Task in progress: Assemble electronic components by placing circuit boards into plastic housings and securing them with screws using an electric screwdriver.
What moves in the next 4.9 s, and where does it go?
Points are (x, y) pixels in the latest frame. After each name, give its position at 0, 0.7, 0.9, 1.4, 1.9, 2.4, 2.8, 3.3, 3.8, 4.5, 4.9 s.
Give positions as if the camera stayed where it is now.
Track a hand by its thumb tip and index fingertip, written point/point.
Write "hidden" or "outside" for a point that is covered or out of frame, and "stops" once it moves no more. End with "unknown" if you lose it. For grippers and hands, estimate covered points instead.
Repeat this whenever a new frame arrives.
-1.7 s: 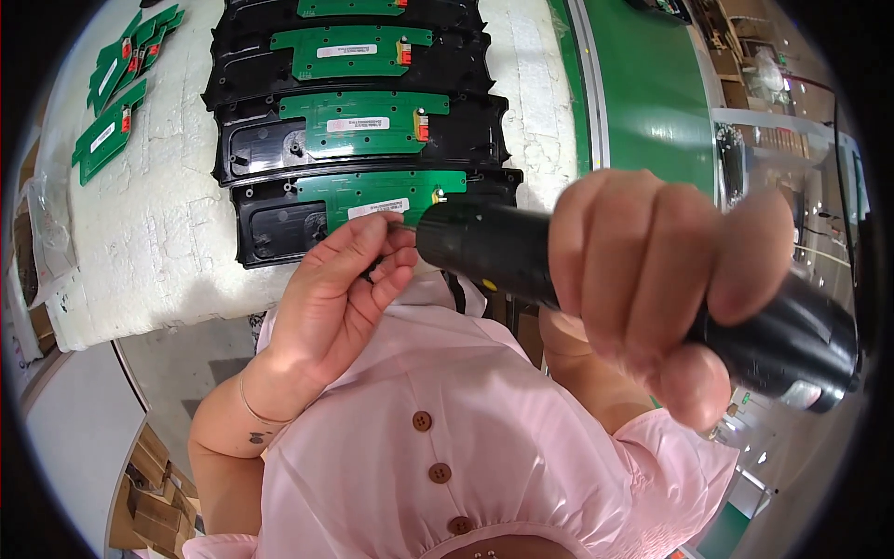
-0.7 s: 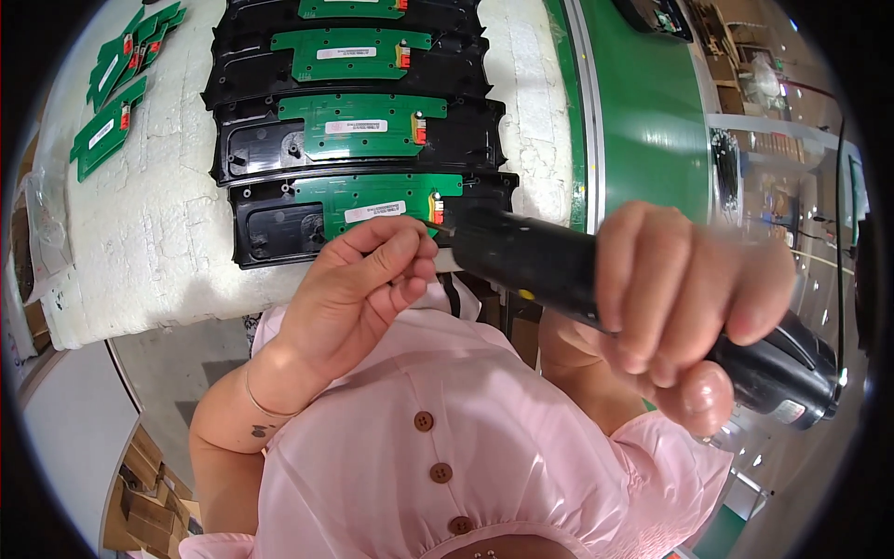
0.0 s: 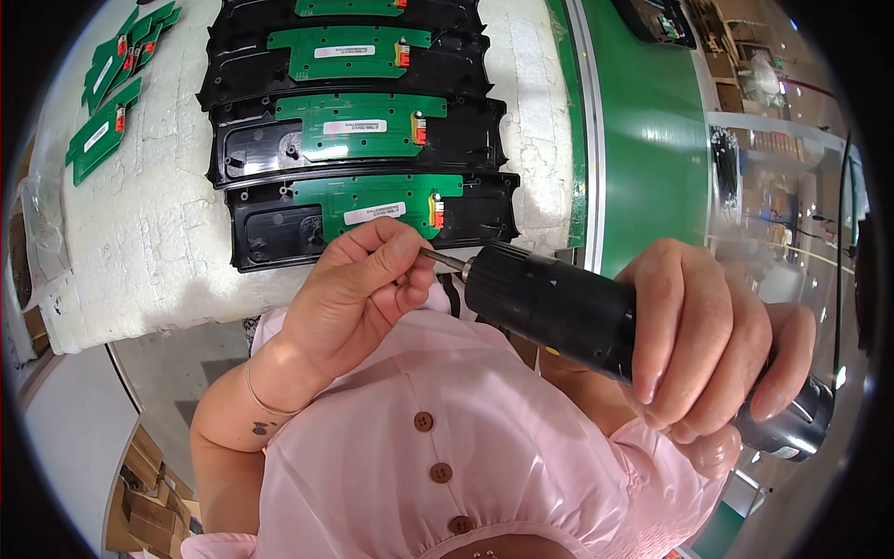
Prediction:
black electric screwdriver: (645, 340) (616, 157) (607, 142) (648, 253) (645, 297) (621, 196) (604, 185) (653, 331) (631, 319) (605, 275) (625, 370)
handful of small black screws: hidden (391, 283) (360, 248) (383, 258) (407, 269) (376, 275) (389, 280) (405, 287) (421, 294) (371, 287) (374, 295)
left hand: (401, 234)/(415, 243) (398, 246)/(431, 249) (396, 243)/(417, 237) (380, 215)/(404, 213) (390, 221)/(438, 234) (404, 261)/(423, 273) (403, 250)/(423, 238) (385, 232)/(406, 236) (412, 234)/(467, 251) (404, 279)/(415, 275) (389, 256)/(407, 268)
right hand: (699, 461)/(760, 403) (602, 144)/(597, 54) (571, 141)/(566, 61) (712, 307)/(787, 232) (690, 399)/(767, 321) (582, 193)/(593, 93) (541, 189)/(565, 105) (723, 476)/(799, 388) (652, 396)/(725, 341) (558, 280)/(601, 214) (653, 504)/(726, 446)

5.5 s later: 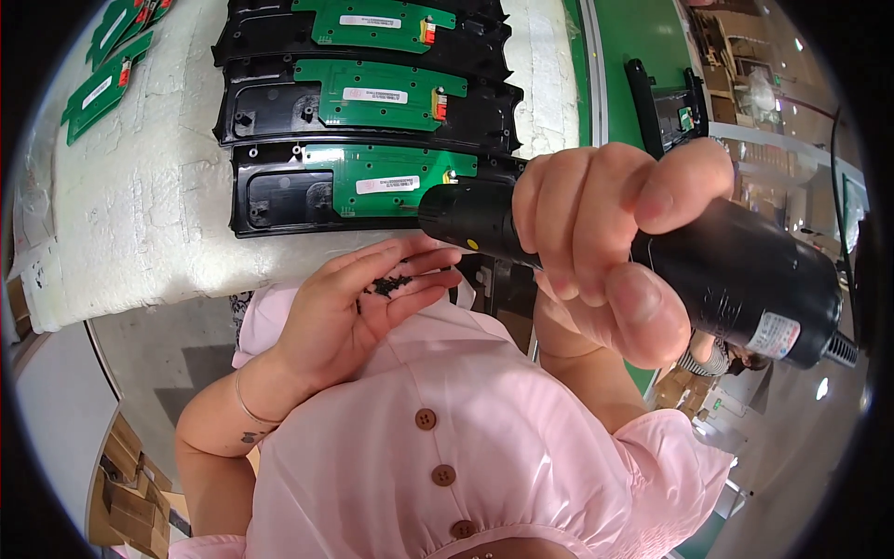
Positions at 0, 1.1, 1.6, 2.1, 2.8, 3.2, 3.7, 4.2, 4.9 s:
black electric screwdriver: (631, 252) (622, 355) (615, 260) (618, 283) (584, 322) (546, 256) (593, 306) (602, 323) (576, 145)
handful of small black screws: (388, 285) hidden (385, 292) (342, 270) (376, 288) (357, 288) (363, 279) (370, 270) (345, 262)
left hand: (384, 225)/(433, 239) (383, 241)/(410, 244) (403, 268)/(426, 283) (375, 251)/(394, 242) (367, 231)/(412, 229) (370, 263)/(403, 263) (351, 238)/(373, 238) (357, 214)/(399, 223) (382, 256)/(399, 253)
right hand: (628, 295)/(683, 195) (643, 487)/(709, 427) (591, 278)/(634, 186) (580, 342)/(656, 234) (588, 444)/(702, 343) (456, 260)/(525, 146) (631, 509)/(755, 305) (639, 505)/(777, 415) (521, 156)/(545, 42)

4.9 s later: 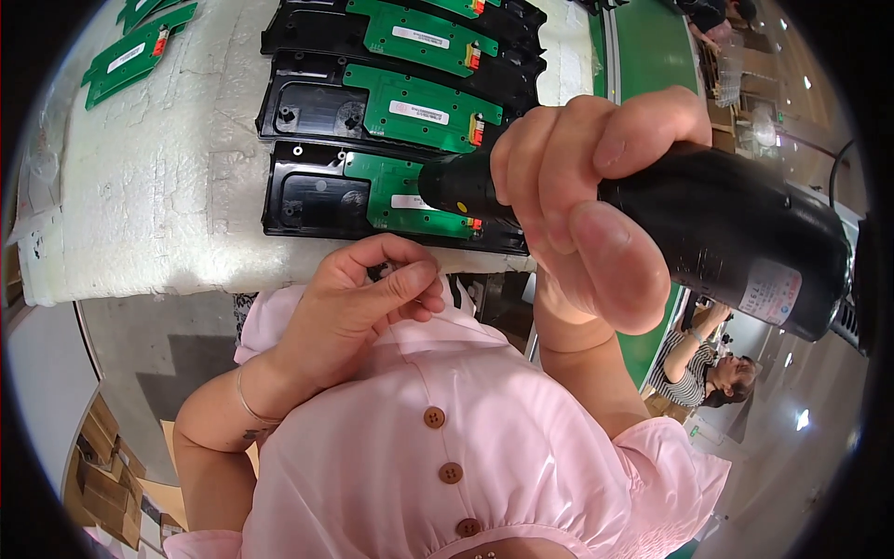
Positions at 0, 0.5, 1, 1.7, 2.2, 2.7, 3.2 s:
black electric screwdriver: (631, 212) (665, 291) (657, 288) (621, 146) (650, 326) (579, 129) (545, 82)
handful of small black screws: (379, 271) (396, 265) (414, 259) (374, 263) (389, 260) (404, 256) hidden
left hand: (416, 269)/(430, 267) (387, 222)/(412, 224) (401, 207)/(449, 218) (417, 257)/(433, 251) (383, 206)/(407, 218) (449, 252)/(468, 222) (437, 219)/(464, 198)
right hand: (587, 212)/(624, 127) (675, 426)/(779, 333) (682, 418)/(776, 327) (578, 156)/(584, 52) (694, 451)/(781, 393) (571, 155)/outside (454, 147)/(457, 3)

